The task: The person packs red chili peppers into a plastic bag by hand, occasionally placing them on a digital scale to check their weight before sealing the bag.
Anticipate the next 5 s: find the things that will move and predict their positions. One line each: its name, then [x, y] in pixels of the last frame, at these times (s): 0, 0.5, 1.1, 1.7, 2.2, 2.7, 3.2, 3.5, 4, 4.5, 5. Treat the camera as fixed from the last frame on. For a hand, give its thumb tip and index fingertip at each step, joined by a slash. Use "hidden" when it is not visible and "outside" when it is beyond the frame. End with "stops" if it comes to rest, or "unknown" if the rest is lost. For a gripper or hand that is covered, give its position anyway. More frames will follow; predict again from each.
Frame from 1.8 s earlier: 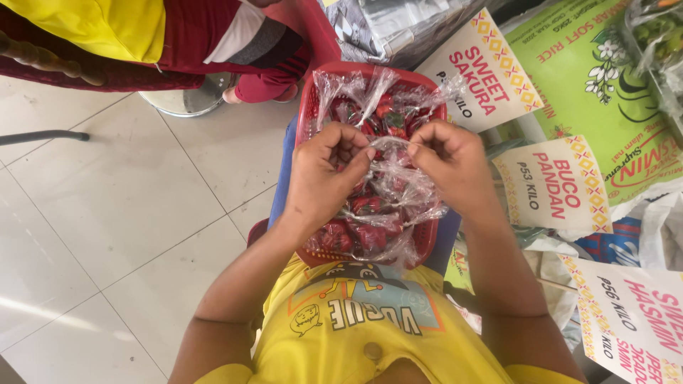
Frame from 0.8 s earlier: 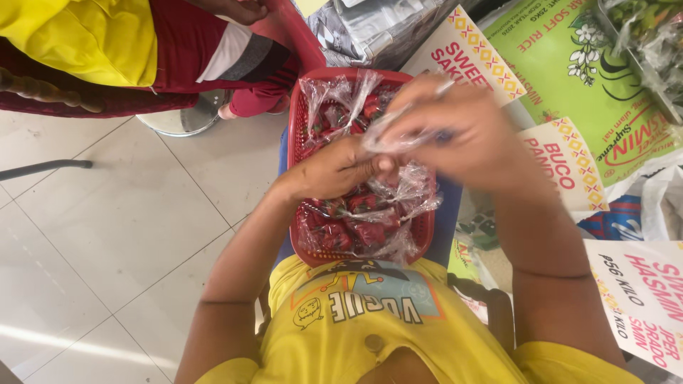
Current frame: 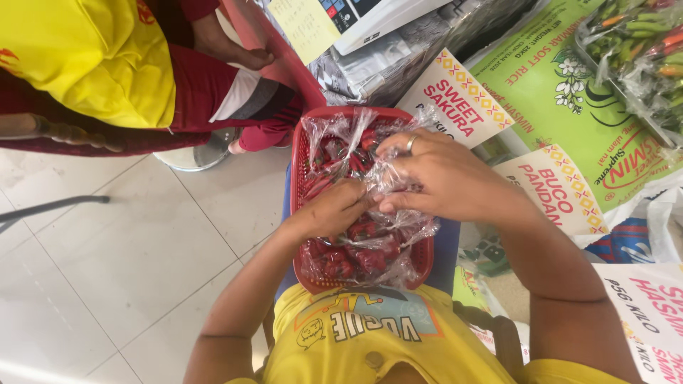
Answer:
knotted clear bag of red chilies: [376, 190] [383, 204] [393, 223] [389, 207] [373, 200] [360, 220] [352, 209] [340, 217] [367, 226] [387, 152] [350, 183]
left hand: [380, 200]/[378, 206] [377, 216]/[386, 204] [384, 210]/[396, 199] [388, 218]/[386, 210] [377, 184]/[377, 178] [363, 229]/[366, 218] [355, 209]/[352, 204] [335, 204]/[333, 210] [366, 223]/[368, 230] [383, 150]/[388, 145] [347, 185]/[341, 164]
right hand: [387, 204]/[392, 184] [382, 208]/[354, 177] [401, 225]/[398, 240] [414, 198]/[412, 203] [374, 195]/[379, 184] [370, 211]/[372, 204] [357, 205]/[358, 198] [343, 227]/[348, 216] [394, 204]/[395, 202] outside [535, 239]/[511, 262]

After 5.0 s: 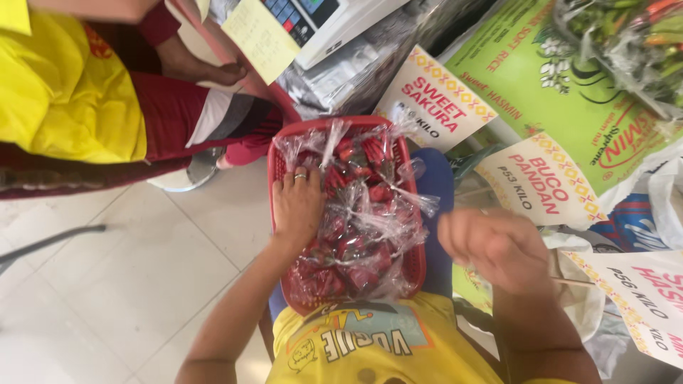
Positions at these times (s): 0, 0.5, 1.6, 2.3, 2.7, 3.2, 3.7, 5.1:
knotted clear bag of red chilies: [333, 183] hidden hidden [296, 177] stops
small clear plastic bag: hidden hidden [371, 157] [365, 152] [351, 176] [354, 179] [336, 185] [307, 172]
left hand: [327, 189]/[318, 168] [346, 157]/[336, 139] [375, 137]/[369, 124] [420, 324]/[429, 306] [345, 198]/[346, 190] [338, 189]/[342, 188] [328, 188]/[319, 183] [286, 189]/[288, 191]
right hand: [503, 243]/[485, 265] [336, 86]/[334, 67] [388, 132]/[380, 127] [381, 172]/[388, 164] [352, 207]/[350, 201] [350, 210]/[368, 209] [350, 207]/[340, 204] outside

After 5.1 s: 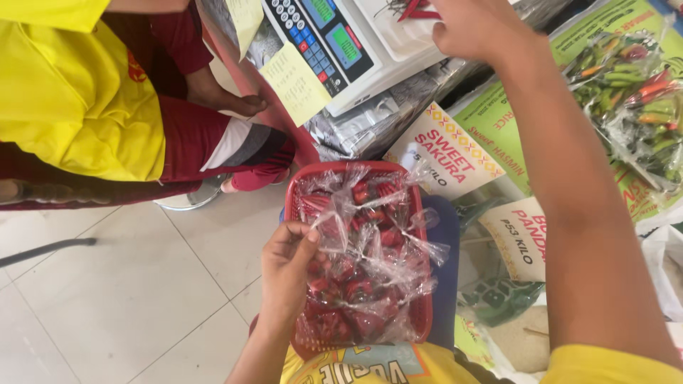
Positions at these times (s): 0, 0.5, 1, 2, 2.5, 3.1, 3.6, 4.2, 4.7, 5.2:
small clear plastic bag: [333, 219] [311, 225] [271, 233] [316, 223] [316, 223] [304, 228] stops
handful of loose red chilies: [416, 11] hidden hidden [368, 240] [373, 232] [379, 224] [389, 234] [385, 235] [394, 232] [413, 219]
left hand: [313, 234]/[314, 236] [295, 235]/[297, 237] [254, 240]/[254, 241] [312, 229]/[304, 234] [348, 245]/[339, 242] [329, 248]/[336, 235] [341, 233]/[345, 228] [353, 243]/[337, 227] [379, 259]/[375, 240] [346, 257]/[344, 245]

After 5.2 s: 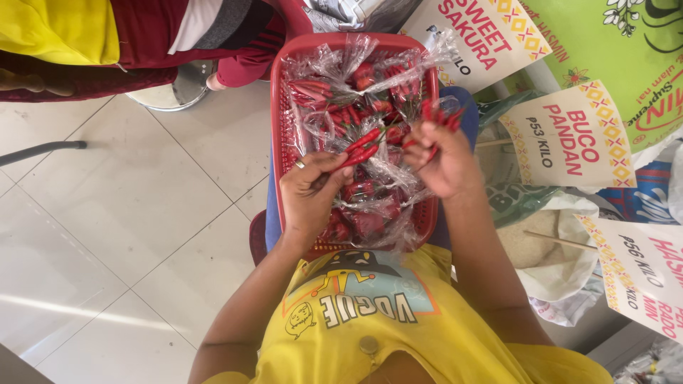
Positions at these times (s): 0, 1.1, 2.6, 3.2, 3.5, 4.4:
handful of loose red chilies: [432, 126] [414, 116] [392, 134] [407, 144] [396, 148] [388, 169]
left hand: [350, 171]/[348, 157] [299, 117]/[295, 115] [351, 133]/[346, 132] [398, 143]/[398, 125] [393, 140]/[401, 136] [373, 194]/[372, 187]
right hand: [428, 126]/[422, 122] [415, 107]/[414, 103] [371, 143]/[372, 130] [378, 153]/[377, 140] [381, 164]/[380, 139] [375, 174]/[371, 167]

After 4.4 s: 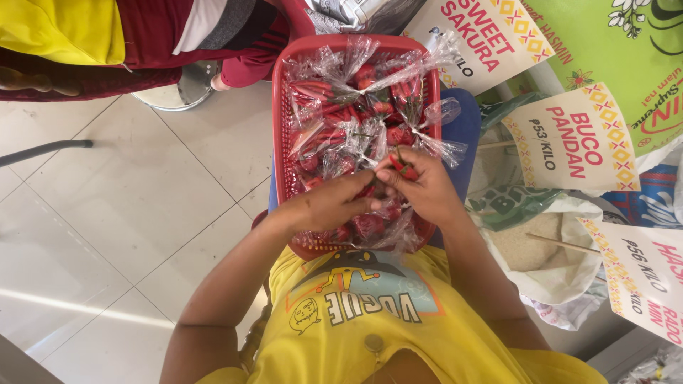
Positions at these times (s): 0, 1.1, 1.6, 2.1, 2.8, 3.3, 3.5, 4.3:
handful of loose red chilies: [393, 171] [383, 144] [366, 149] [364, 171] [372, 163] [389, 139] [374, 141] [312, 162]
left hand: [378, 195]/[376, 189] [347, 135]/[341, 132] [353, 134]/[350, 132] [340, 130]/[340, 128] [351, 141]/[350, 138] [384, 165]/[374, 130] [382, 141]/[383, 135] [297, 133]/[310, 136]
right hand: [379, 176]/[376, 169] [389, 139]/[390, 128] [379, 147]/[363, 129] [380, 164]/[367, 155] [391, 152]/[378, 142] [383, 148]/[382, 136] [373, 153]/[378, 127] [402, 133]/[407, 122]

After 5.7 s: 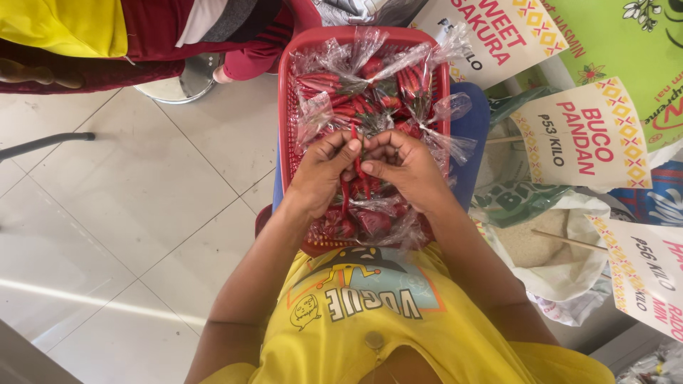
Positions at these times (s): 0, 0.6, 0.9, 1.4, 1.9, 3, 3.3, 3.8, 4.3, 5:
small clear plastic bag: [314, 113] [314, 113] [314, 113] [314, 113] [314, 113] [314, 113] [314, 113] [314, 113] [314, 113] [362, 89]
handful of loose red chilies: [353, 171] [360, 150] [347, 148] [331, 150] [365, 153] [401, 149] [369, 144] [363, 136] [356, 154] [343, 118]
left hand: [353, 141]/[361, 147] [356, 145]/[349, 147] [352, 134]/[352, 139] [316, 121]/[331, 120] [351, 156]/[349, 151] [372, 152]/[360, 145] [353, 142]/[349, 138] [344, 143]/[337, 138] [354, 137]/[352, 136] [303, 75]/[307, 64]
right hand: [369, 163]/[372, 150] [387, 150]/[388, 143] [394, 156]/[390, 136] [337, 184]/[348, 170] [380, 153]/[376, 143] [437, 149]/[436, 142] [398, 141]/[397, 135] [384, 131]/[388, 129] [359, 144]/[356, 135] [380, 109]/[388, 99]

